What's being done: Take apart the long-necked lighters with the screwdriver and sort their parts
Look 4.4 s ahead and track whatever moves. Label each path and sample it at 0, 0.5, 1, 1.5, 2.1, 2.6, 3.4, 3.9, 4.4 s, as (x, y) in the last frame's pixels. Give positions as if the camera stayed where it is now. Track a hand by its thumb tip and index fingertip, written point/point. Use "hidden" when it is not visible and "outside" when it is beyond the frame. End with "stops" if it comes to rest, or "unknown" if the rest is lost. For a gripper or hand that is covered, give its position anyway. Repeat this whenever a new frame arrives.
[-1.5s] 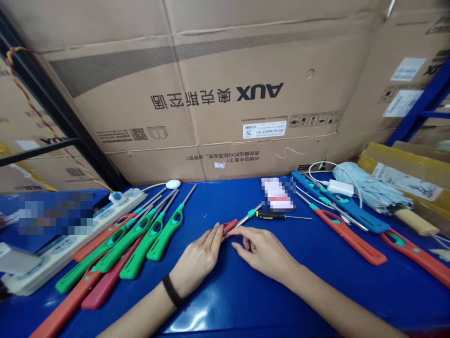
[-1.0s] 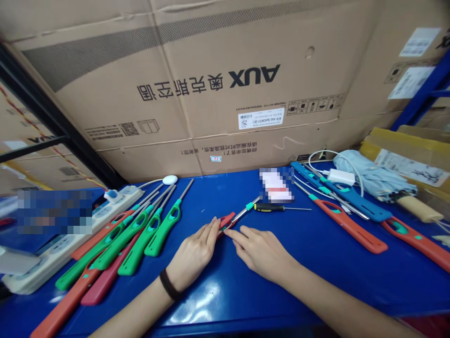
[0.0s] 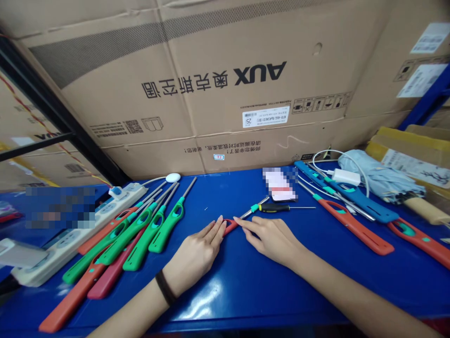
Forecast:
red long-necked lighter: (228, 227) (217, 231) (212, 224) (237, 207) (241, 215) (241, 231) (225, 215) (227, 215) (229, 221)
left hand: (218, 241)/(230, 225) (200, 254)/(213, 234) (190, 242)/(199, 226) (234, 211)/(229, 209) (223, 203)/(232, 230) (249, 243)/(230, 261) (229, 225)/(218, 245) (228, 225)/(220, 247) (231, 232)/(221, 248)
right hand: (248, 229)/(236, 218) (229, 237)/(231, 224) (222, 222)/(215, 219) (237, 196)/(243, 204) (241, 199)/(248, 209) (237, 206)/(249, 225) (253, 184)/(247, 184) (246, 195)/(245, 198) (258, 181)/(258, 188)

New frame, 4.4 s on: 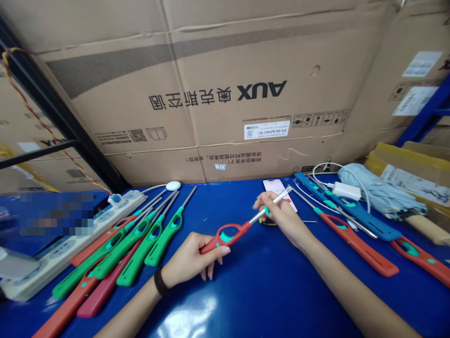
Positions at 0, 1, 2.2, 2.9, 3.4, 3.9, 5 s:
red long-necked lighter: (229, 235) (227, 229) (228, 228) (226, 237) (226, 223) (253, 231) (266, 228)
left hand: (230, 246)/(219, 263) (229, 240)/(224, 253) (226, 237)/(221, 261) (219, 245)/(212, 271) (224, 238)/(222, 245) (226, 209)/(233, 204) (262, 253)/(260, 241)
right hand: (259, 195)/(259, 201) (242, 215)/(235, 210) (245, 210)/(234, 206) (240, 230)/(235, 222) (234, 219)/(224, 209) (243, 220)/(230, 216) (263, 193)/(254, 212)

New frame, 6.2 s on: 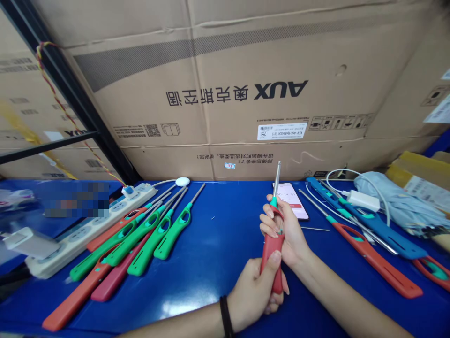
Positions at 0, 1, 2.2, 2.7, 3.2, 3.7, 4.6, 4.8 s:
red long-necked lighter: (276, 235) (233, 233) (244, 248) (244, 248) (244, 248) (244, 247) (245, 250) (250, 251)
black and yellow screwdriver: (305, 228) (305, 228) (285, 225) (285, 226) (285, 226) (285, 226) (285, 225) (287, 198)
left hand: (278, 248)/(285, 289) (221, 248)/(223, 235) (209, 214)/(208, 218) (206, 239)/(203, 242) (205, 246)/(204, 245) (206, 257)/(208, 241) (210, 254)/(213, 231) (220, 258)/(220, 238)
right hand: (275, 196)/(273, 199) (296, 187)/(294, 193) (273, 228)/(269, 223) (273, 228)/(269, 223) (273, 228)/(269, 223) (274, 229)/(269, 223) (273, 225)/(270, 219) (277, 203)/(278, 192)

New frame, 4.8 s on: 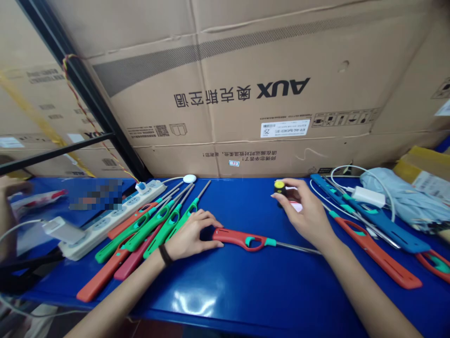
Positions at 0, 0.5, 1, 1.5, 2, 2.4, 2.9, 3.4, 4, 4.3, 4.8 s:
red long-necked lighter: (252, 243) (289, 270) (289, 270) (289, 271) (283, 268) (286, 273) (276, 266) stops
black and yellow screwdriver: (285, 191) (256, 218) (251, 220) (254, 222) (244, 226) (243, 221) (240, 226) (247, 222) (246, 223) (245, 224) (251, 224)
left hand: (224, 247)/(224, 230) (257, 275)/(251, 249) (257, 274)/(252, 249) (257, 274)/(252, 248) (256, 270)/(255, 244) (256, 272)/(253, 245) (256, 271)/(257, 237) (257, 272)/(257, 238) (256, 270)/(256, 239) (257, 272)/(256, 241) (256, 270)/(254, 245)
right hand: (277, 196)/(278, 187) (262, 205)/(261, 194) (259, 212)/(258, 199) (255, 218)/(259, 209) (249, 226)/(240, 215) (253, 208)/(238, 207) (247, 221)/(239, 213) (251, 220)/(244, 211) (248, 223)/(246, 212) (249, 220)/(243, 213) (251, 223)/(249, 216)

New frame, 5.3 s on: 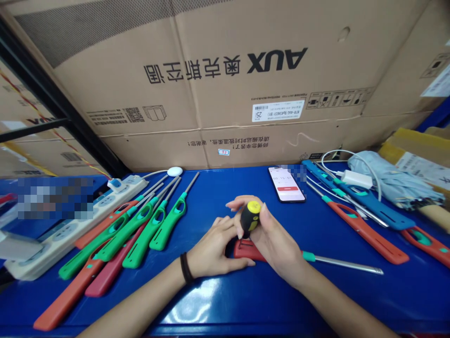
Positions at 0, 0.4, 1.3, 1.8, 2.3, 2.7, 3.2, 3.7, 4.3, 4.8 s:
red long-necked lighter: (263, 255) (266, 265) (257, 266) (264, 266) (269, 262) (263, 257) (292, 262) (230, 267) (190, 216) (193, 223)
black and yellow screwdriver: (247, 223) (246, 226) (245, 232) (253, 225) (252, 228) (245, 234) (233, 229) (401, 290) (341, 262) (344, 276)
left hand: (253, 264)/(252, 235) (256, 272)/(255, 242) (258, 274)/(259, 240) (259, 274)/(257, 241) (257, 267)/(255, 240) (257, 266)/(254, 242) (255, 260)/(257, 230) (199, 308)/(193, 304) (185, 220)/(156, 208) (188, 219)/(172, 201)
right hand: (259, 208)/(232, 210) (254, 211)/(231, 217) (237, 235)/(237, 218) (247, 222)/(244, 214) (253, 218)/(241, 213) (243, 225)/(233, 224) (220, 222)/(247, 217) (414, 263)/outside (345, 222)/(336, 229) (344, 231)/(351, 249)

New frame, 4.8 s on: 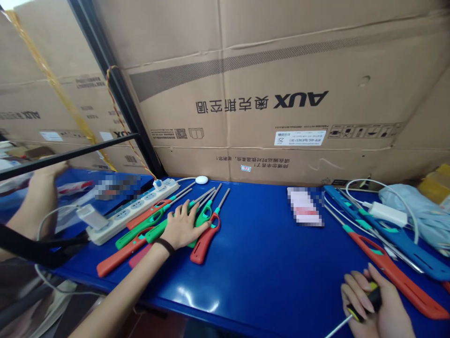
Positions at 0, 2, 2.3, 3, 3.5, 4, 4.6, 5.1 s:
black and yellow screwdriver: (359, 309) (368, 322) (366, 318) (365, 317) (343, 250) (276, 213) (273, 219) (271, 222)
green long-necked lighter: (191, 208) (191, 212) (199, 213) (221, 217) (298, 258) (286, 252) (282, 251) (282, 255)
left hand: (209, 222)/(197, 204) (195, 214)/(185, 212) unknown
right hand: (361, 262)/(368, 282) (374, 278)/(387, 295) (375, 276)/(388, 297) (374, 275)/(383, 294) (370, 222)/(352, 222) (292, 194)/(275, 200) (284, 205)/(267, 209) (281, 210)/(268, 213)

